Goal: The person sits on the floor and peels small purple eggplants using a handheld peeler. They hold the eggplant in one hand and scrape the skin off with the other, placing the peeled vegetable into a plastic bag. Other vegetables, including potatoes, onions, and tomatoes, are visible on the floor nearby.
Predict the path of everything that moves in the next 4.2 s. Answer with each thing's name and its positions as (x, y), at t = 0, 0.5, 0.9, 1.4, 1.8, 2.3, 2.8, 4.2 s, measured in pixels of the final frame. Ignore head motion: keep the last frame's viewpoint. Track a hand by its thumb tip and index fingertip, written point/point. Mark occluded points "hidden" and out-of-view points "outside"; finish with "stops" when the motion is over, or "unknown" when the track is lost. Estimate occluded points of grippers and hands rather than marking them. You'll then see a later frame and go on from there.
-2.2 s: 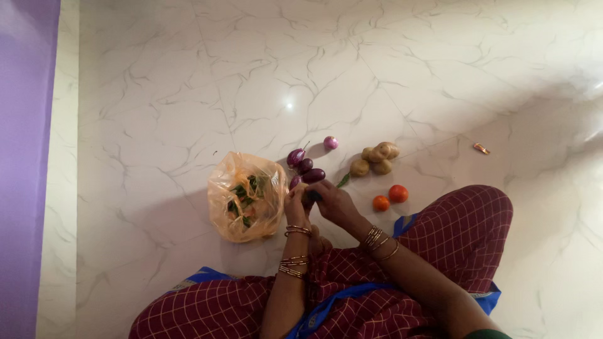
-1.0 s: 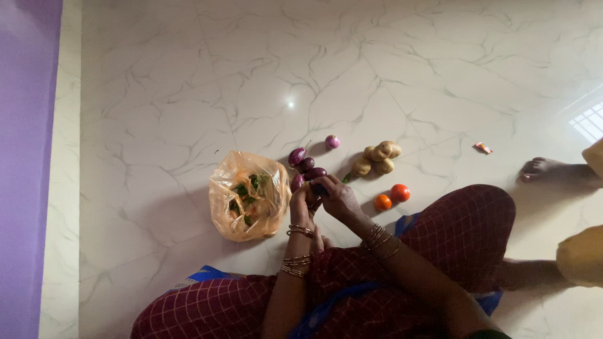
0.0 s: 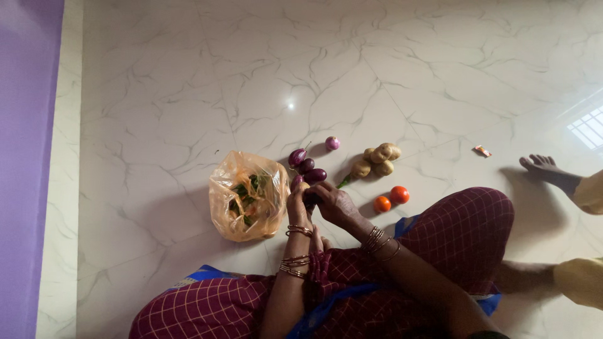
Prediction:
right hand: (317, 199)/(311, 191) (319, 190)/(314, 182) (322, 191)/(318, 182) (317, 200)/(311, 193) (317, 195)/(315, 186) (319, 198)/(309, 191) (317, 194)/(315, 189) (322, 188)/(315, 181)

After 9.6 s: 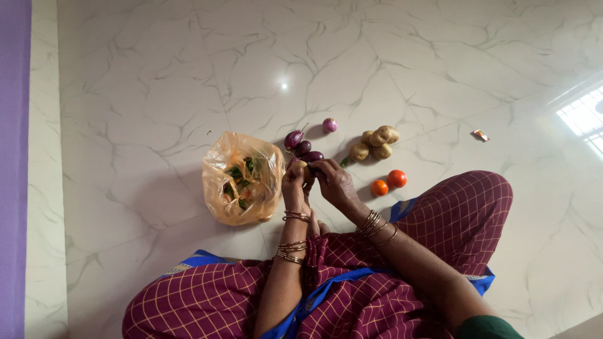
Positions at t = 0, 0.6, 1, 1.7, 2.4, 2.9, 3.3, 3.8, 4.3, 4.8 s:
left hand: (300, 168)/(298, 162) (302, 167)/(300, 160) (304, 166)/(302, 158) (301, 165)/(301, 164) (304, 163)/(301, 154) (311, 163)/(313, 157) (309, 164)/(313, 160) (304, 167)/(298, 160) (297, 166)/(292, 160) (296, 166)/(290, 157)

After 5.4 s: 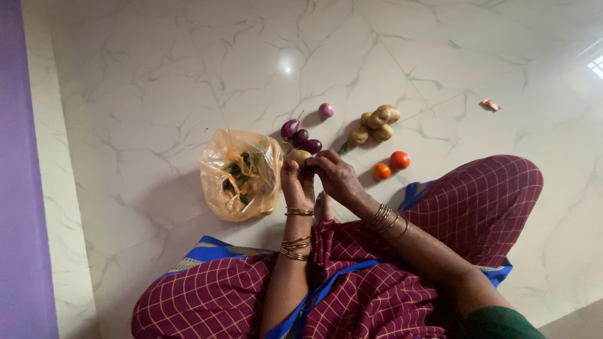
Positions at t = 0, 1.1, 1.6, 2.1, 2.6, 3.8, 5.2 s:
small dark blue peeler: (308, 168) (311, 162) (320, 156) (314, 156) (309, 167) (314, 162) (314, 161)
left hand: (291, 160)/(293, 147) (298, 157)/(297, 147) (305, 160)/(308, 154) (304, 159)/(307, 152) (296, 158)/(300, 151) stops
right hand: (315, 168)/(311, 161) (320, 169)/(312, 164) (325, 156)/(319, 150) (322, 162)/(315, 154) (316, 169)/(309, 162) (317, 164)/(313, 156) (319, 162)/(314, 155)

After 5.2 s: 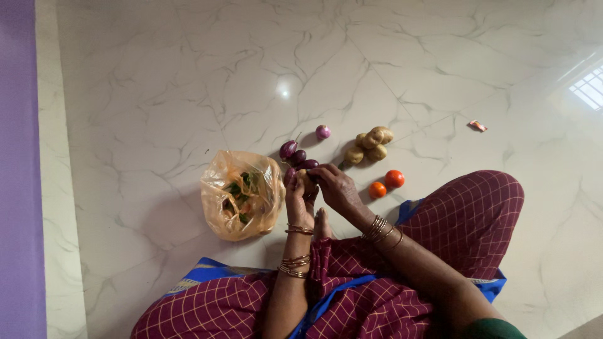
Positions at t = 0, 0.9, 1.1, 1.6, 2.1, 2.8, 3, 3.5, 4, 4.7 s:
right hand: (317, 178)/(313, 172) (313, 185)/(308, 177) (317, 182)/(309, 174) (315, 189)/(306, 182) (317, 180)/(313, 172) (314, 185)/(310, 177) (316, 182)/(313, 173) (314, 188)/(312, 180) (317, 182)/(316, 173) (316, 184)/(312, 178)

